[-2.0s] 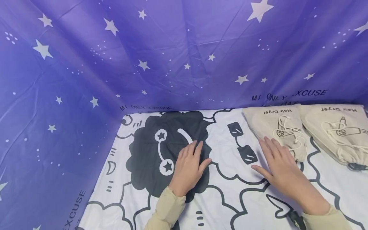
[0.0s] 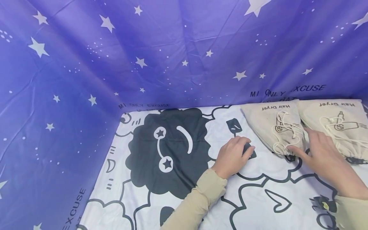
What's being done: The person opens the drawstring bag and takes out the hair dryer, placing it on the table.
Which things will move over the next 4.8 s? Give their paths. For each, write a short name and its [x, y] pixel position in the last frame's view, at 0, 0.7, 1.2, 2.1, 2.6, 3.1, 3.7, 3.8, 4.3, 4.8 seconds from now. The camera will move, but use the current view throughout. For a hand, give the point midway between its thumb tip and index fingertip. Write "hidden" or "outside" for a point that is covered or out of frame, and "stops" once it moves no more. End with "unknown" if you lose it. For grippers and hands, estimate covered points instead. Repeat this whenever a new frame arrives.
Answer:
beige drawstring hair dryer bag: [276, 125] [276, 125] [276, 125] [276, 125] [276, 125] [274, 126] [273, 125] [272, 124] [267, 126] [256, 126]
dark green hair dryer: [290, 158] [290, 158] [290, 158] [290, 158] [290, 158] [288, 158] [283, 156] [282, 155] [277, 156] [267, 155]
left hand: [257, 145] [268, 146] [276, 148] [283, 150] [284, 150] [279, 148] [277, 146] [275, 146] [271, 147] [261, 146]
right hand: [304, 135] [300, 143] [299, 147] [296, 147] [296, 150] [298, 143] [298, 141] [298, 141] [295, 142] [285, 141]

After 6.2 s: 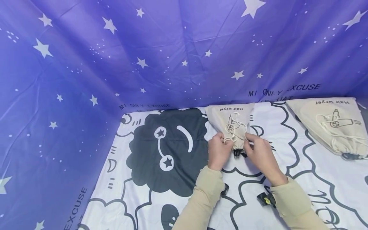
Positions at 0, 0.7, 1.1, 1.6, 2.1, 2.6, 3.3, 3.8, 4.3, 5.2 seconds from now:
beige drawstring hair dryer bag: [231, 125] [219, 125] [212, 125] [207, 126] stops
dark green hair dryer: [237, 153] [226, 154] [217, 155] [207, 155] stops
left hand: [232, 144] [221, 145] [214, 145] [208, 145] [208, 146] [214, 148] [215, 148] [213, 146] [212, 147] [208, 149]
right hand: [250, 140] [239, 143] [231, 144] [223, 144] [221, 144] [223, 147] [225, 147] [224, 145] [226, 145] [230, 146]

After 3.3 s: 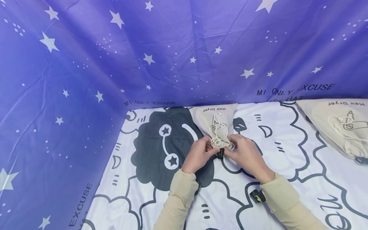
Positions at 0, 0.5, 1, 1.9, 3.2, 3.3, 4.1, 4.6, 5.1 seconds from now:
left hand: [222, 148] [220, 146] [218, 147] [214, 149] [206, 149] [206, 148] [204, 147] [200, 147] [197, 149]
right hand: [232, 148] [232, 145] [233, 145] [238, 146] [243, 149] [241, 149] [243, 145] [247, 146] [249, 148]

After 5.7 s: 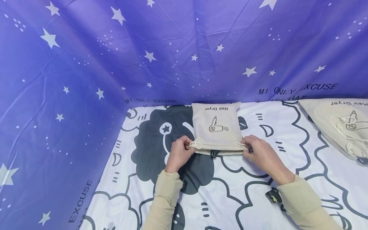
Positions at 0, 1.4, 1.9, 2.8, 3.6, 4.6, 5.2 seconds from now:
beige drawstring hair dryer bag: [216, 128] [213, 127] [213, 128] [213, 128] [210, 128] [209, 127] [206, 129]
dark green hair dryer: [214, 153] [214, 153] [214, 153] hidden hidden [202, 152] [197, 149]
left hand: [197, 147] [190, 141] [190, 140] [190, 145] [188, 143] [182, 136] [178, 133]
right hand: [249, 150] [239, 153] [238, 146] [237, 141] [234, 145] [229, 148] [218, 153]

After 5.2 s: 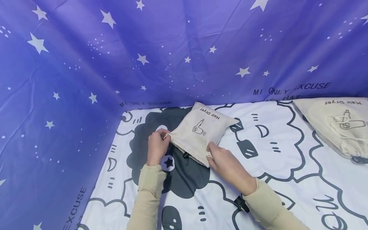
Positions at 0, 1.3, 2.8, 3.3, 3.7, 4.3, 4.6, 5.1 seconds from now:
dark green hair dryer: [187, 155] [181, 154] [177, 153] [176, 153] [176, 153] [175, 151] stops
left hand: [173, 135] [187, 155] [183, 154] [178, 155] [184, 153] [183, 150] [180, 150] [173, 150]
right hand: [214, 155] [238, 122] [242, 120] [244, 120] [238, 116] [237, 120] [239, 120] [243, 120]

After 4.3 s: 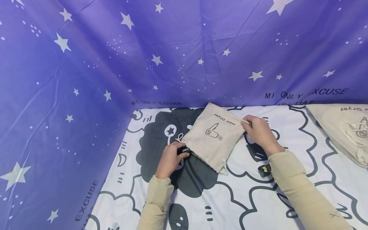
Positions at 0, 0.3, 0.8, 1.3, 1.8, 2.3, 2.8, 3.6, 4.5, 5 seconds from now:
beige drawstring hair dryer bag: [213, 135] [214, 135] [217, 135] [215, 134] [217, 134] [219, 134] [216, 134] [219, 132] [222, 131] [219, 134]
dark green hair dryer: [184, 151] [183, 151] [182, 150] [185, 150] [186, 149] [189, 150] [187, 152] [195, 152] [198, 154] [197, 155]
left hand: [192, 150] [190, 150] [183, 150] [191, 150] [191, 149] [187, 150] [191, 152] [191, 150] [187, 151] [195, 154]
right hand: [247, 123] [250, 122] [254, 123] [246, 120] [248, 120] [253, 119] [245, 117] [251, 116] [256, 114] [248, 118]

